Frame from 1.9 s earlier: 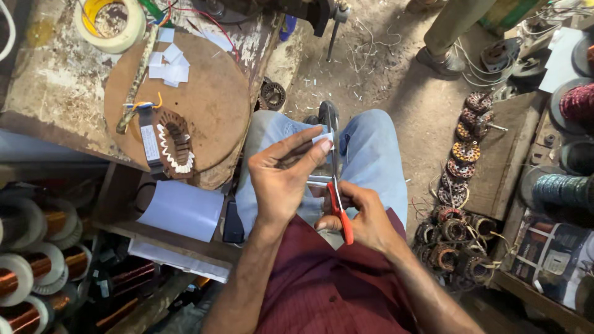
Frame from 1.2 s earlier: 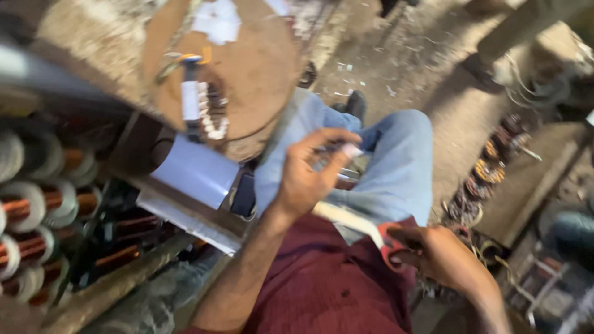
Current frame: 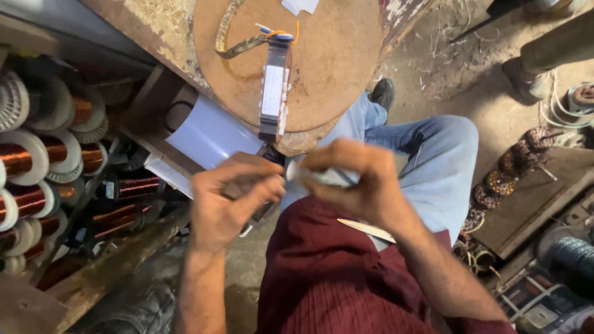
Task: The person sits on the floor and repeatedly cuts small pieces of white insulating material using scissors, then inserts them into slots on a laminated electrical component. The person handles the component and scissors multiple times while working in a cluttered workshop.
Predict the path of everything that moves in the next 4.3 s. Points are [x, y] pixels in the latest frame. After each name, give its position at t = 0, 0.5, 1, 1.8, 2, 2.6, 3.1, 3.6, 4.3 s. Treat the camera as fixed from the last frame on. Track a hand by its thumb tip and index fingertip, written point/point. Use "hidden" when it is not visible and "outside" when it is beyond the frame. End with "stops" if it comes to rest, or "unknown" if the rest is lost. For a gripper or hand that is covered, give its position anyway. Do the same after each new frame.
red-handled scissors: [373, 231] [373, 231] [373, 231] [373, 231] [373, 231] [392, 243] [403, 243] [421, 221] [421, 203]
small white insulation piece: hidden hidden hidden [348, 23] [368, 160] [385, 170] [354, 163] [443, 173] [465, 170]
left hand: [274, 186]/[277, 174] [278, 108]/[245, 59] [280, 110]/[263, 72] [265, 127]/[222, 110] [369, 174]/[350, 134] [378, 176]/[377, 158] [347, 172]/[346, 153] [433, 178]/[435, 158] [461, 178]/[462, 156]
right hand: [304, 181]/[305, 167] [299, 116]/[298, 107] [323, 102]/[337, 81] [355, 19]/[390, 3] [390, 159]/[422, 156] [426, 270]/[420, 245] [440, 283]/[432, 255] [400, 254]/[413, 216] [401, 246]/[413, 230]

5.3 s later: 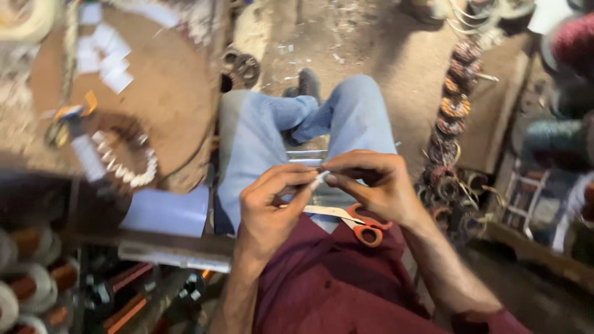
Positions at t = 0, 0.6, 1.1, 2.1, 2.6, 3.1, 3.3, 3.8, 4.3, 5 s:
red-handled scissors: [345, 215] [345, 215] [345, 215] [345, 215] [345, 215] [345, 215] [345, 215] [342, 214] [364, 212] [336, 167]
laminated stator core with cable: [113, 156] [113, 156] [113, 143] [121, 147] [118, 147] [109, 145] [114, 150] stops
small white insulation piece: [320, 177] [221, 201] [153, 136] hidden hidden hidden hidden hidden hidden hidden
small white insulation piece: hidden hidden hidden hidden hidden [234, 142] [294, 166] [303, 159] [289, 136] [301, 133]
left hand: [311, 186]/[311, 175] [209, 215]/[206, 205] [103, 149]/[79, 125] [116, 153]/[94, 124] [109, 150]/[92, 124] [97, 158]/[52, 148] [191, 186]/[167, 193] [301, 167]/[296, 153] [283, 148]/[278, 132] [301, 140]/[292, 116]
right hand: [335, 181]/[330, 168] [235, 207]/[220, 194] [162, 140]/[167, 128] [166, 134]/[163, 96] [148, 96]/[111, 75] [240, 143]/[230, 137] [315, 164]/[292, 154] [357, 218]/[364, 210] [395, 230]/[375, 207] [324, 226]/[318, 186]

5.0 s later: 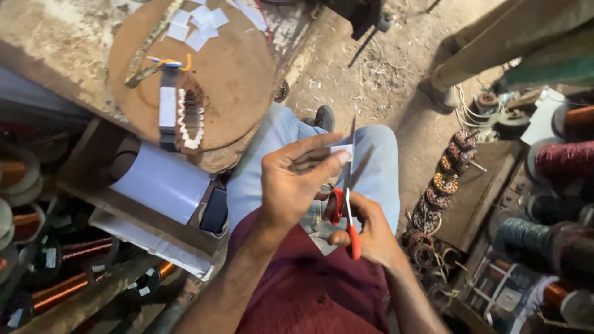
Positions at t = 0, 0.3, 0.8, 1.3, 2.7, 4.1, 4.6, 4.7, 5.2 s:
red-handled scissors: [348, 195] [342, 190] [342, 241] [343, 252] stops
laminated stator core with cable: [181, 111] [181, 111] [181, 111] [181, 111] [162, 80] [173, 113] [173, 119] stops
small white insulation piece: [342, 151] [337, 146] [319, 157] [324, 193] [191, 102] hidden hidden hidden hidden
small white insulation piece: hidden hidden hidden hidden hidden hidden [250, 162] [250, 176] [235, 214]
left hand: [341, 157]/[338, 135] [337, 152]/[336, 136] [319, 159]/[325, 147] [309, 200]/[310, 187] [153, 112]/[144, 69] [167, 152]/[149, 110] [216, 179]/[197, 172] [242, 188]/[232, 177] [223, 224]/[221, 219]
right hand: [326, 243]/[328, 207] [321, 234]/[336, 219] [361, 264]/[357, 251] [336, 201]/[335, 187] [200, 107]/[197, 94] unknown

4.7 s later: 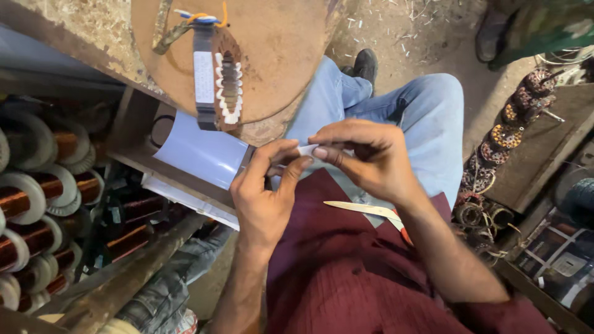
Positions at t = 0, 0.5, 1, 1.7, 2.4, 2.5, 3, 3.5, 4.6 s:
laminated stator core with cable: [216, 80] [216, 80] [216, 80] [216, 85] [189, 78] [188, 70] [190, 50] [205, 59] [205, 59]
small white insulation piece: [307, 149] [290, 190] [313, 162] [243, 95] [217, 93] hidden hidden hidden hidden
small white insulation piece: hidden hidden hidden hidden hidden hidden hidden [349, 142] [324, 178]
left hand: [299, 163]/[287, 152] [276, 197]/[275, 192] [202, 136]/[191, 133] [216, 116]/[192, 78] [184, 97]/[169, 61] [181, 88]/[166, 53] [193, 28]/outside [341, 154]/[347, 124] [318, 182]/[313, 175]
right hand: [319, 155]/[315, 141] [310, 200]/[299, 186] [327, 180]/[324, 162] [253, 106]/[255, 92] [255, 99]/[267, 77] [255, 78]/[261, 57] [281, 75]/[280, 40] [359, 146]/[359, 136] [337, 193]/[331, 174]

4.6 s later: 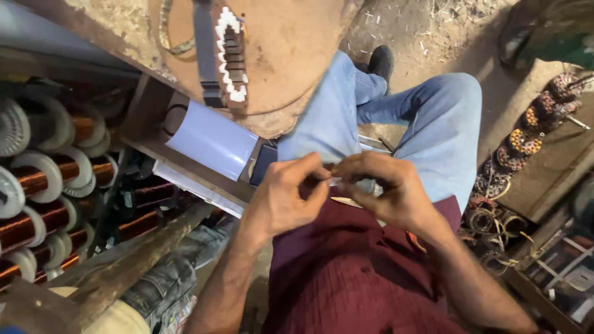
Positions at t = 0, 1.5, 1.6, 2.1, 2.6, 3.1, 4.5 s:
red-handled scissors: [353, 202] [353, 202] [353, 202] [353, 202] [397, 217] [454, 191] [392, 209]
laminated stator core with cable: [221, 56] [212, 42] [212, 46] [225, 57] stops
small white insulation piece: hidden hidden [313, 76] [358, 154] [391, 130] [388, 137] [398, 164]
left hand: [326, 180]/[321, 173] [219, 63]/[189, 24] [218, 69]/[185, 32] [362, 156]/[362, 115] [376, 134]/[384, 119] [387, 146]/[384, 120] [378, 171]/[382, 154]

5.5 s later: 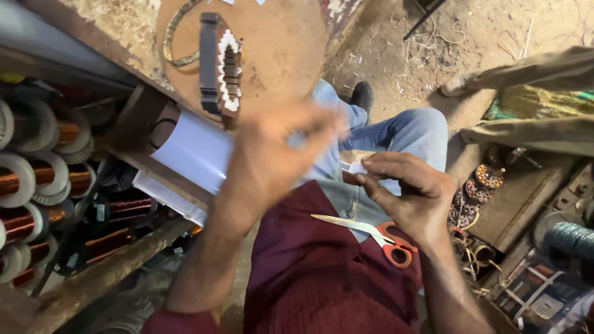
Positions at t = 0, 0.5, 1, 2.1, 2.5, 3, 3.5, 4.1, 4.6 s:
red-handled scissors: [371, 230] [371, 230] [371, 230] [371, 230] [371, 230] [371, 230] [377, 227] [373, 176] [384, 170]
laminated stator core with cable: [221, 70] [213, 90] [204, 104] [205, 67] [215, 68] stops
small white insulation piece: [357, 168] [273, 130] [230, 123] hidden hidden hidden hidden hidden hidden
small white insulation piece: hidden hidden hidden hidden [316, 106] [372, 183] [362, 117] [365, 130] [360, 125]
left hand: [332, 129]/[330, 113] [211, 85]/[205, 64] [206, 128]/[187, 78] [212, 55]/[195, 38] [205, 39]/[180, 22] [368, 186]/[375, 169] [357, 120]/[359, 105] [364, 134]/[361, 112] [357, 130]/[356, 110]
right hand: [362, 181]/[368, 165] [281, 136]/[283, 126] [247, 130]/[236, 113] [269, 46]/[267, 21] [332, 112]/[326, 99] [386, 195]/[391, 184] [404, 246]/[397, 228] [354, 222]/[357, 188] [355, 207]/[360, 193]

